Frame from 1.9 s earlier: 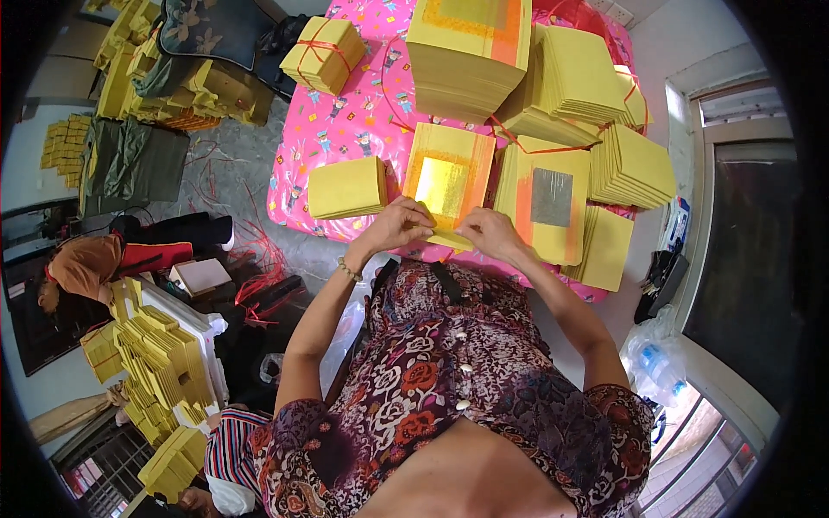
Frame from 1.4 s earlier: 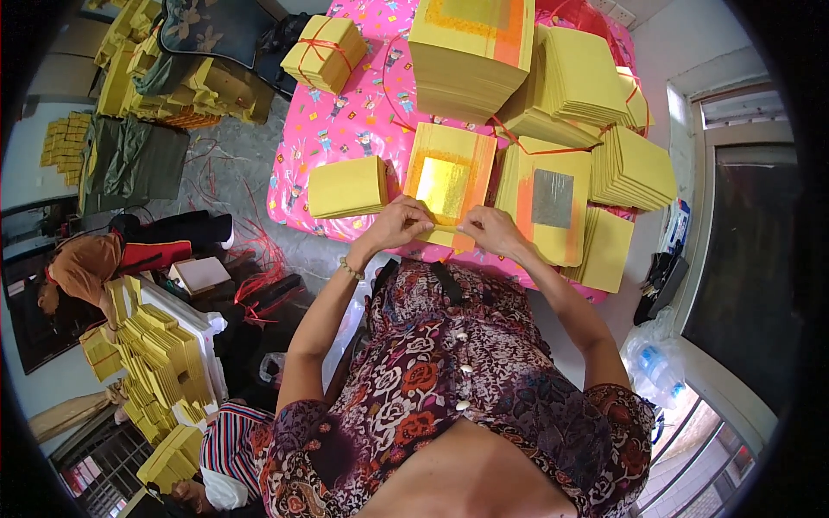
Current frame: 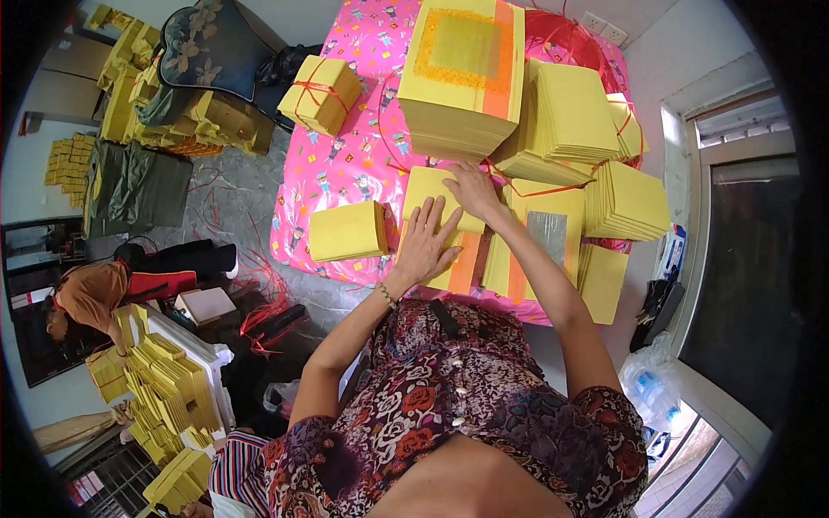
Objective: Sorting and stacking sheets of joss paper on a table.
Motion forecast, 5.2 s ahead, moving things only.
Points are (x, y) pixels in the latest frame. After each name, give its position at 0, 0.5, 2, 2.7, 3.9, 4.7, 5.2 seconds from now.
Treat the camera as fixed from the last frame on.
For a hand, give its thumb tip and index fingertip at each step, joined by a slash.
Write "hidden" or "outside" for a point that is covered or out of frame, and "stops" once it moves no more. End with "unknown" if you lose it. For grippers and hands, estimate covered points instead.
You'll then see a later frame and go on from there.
folded yellow joss paper with gold foil: (444, 198) (446, 199) (446, 202) (448, 197) (446, 197) (399, 192) (344, 225)
right hand: (446, 182)/(450, 164) (438, 185)/(441, 166) (455, 246)/(463, 213) (441, 278)/(464, 220) (466, 232)/(465, 204) (435, 209)/(452, 172) (369, 225)/(379, 192)

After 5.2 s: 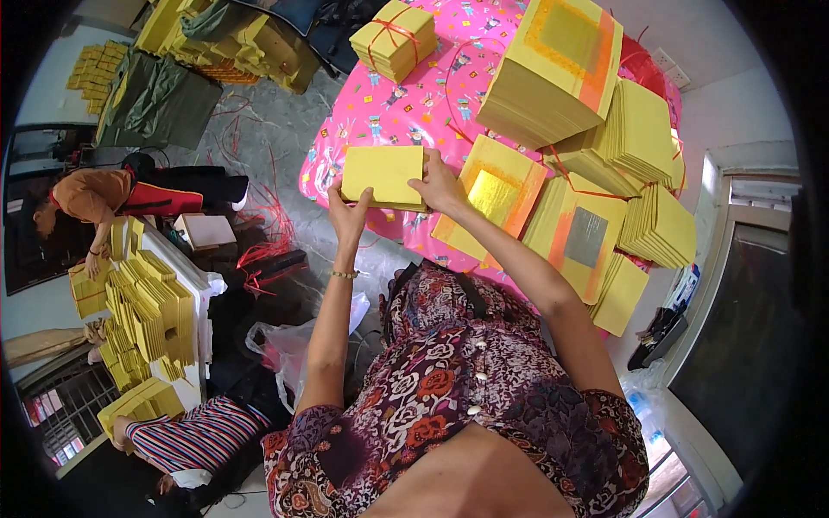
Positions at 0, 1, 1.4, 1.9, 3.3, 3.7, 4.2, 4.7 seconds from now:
left hand: (367, 188)/(342, 180) (377, 194)/(360, 171) (370, 192)/(380, 177) (387, 193)/(380, 178) (377, 184)/(368, 173) (357, 185)/(327, 197) (378, 177)/(384, 180) (380, 174)/(385, 178)
right hand: (410, 180)/(427, 151) (435, 183)/(443, 164) (478, 240)/(482, 225) (476, 255)/(481, 238) (634, 127)/(624, 133) (636, 124)/(627, 129) stops

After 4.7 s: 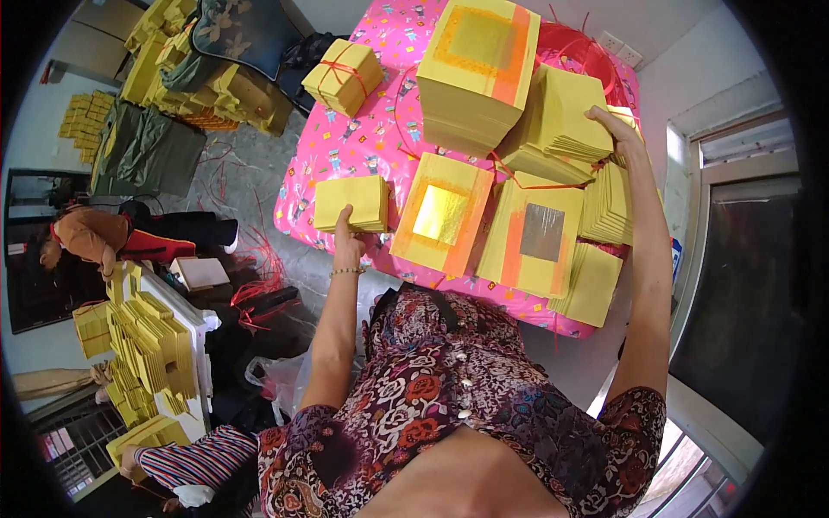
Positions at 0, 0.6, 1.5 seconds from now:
left hand: (345, 205)/(351, 208) (323, 203)/(343, 201) (331, 206)/(360, 191)

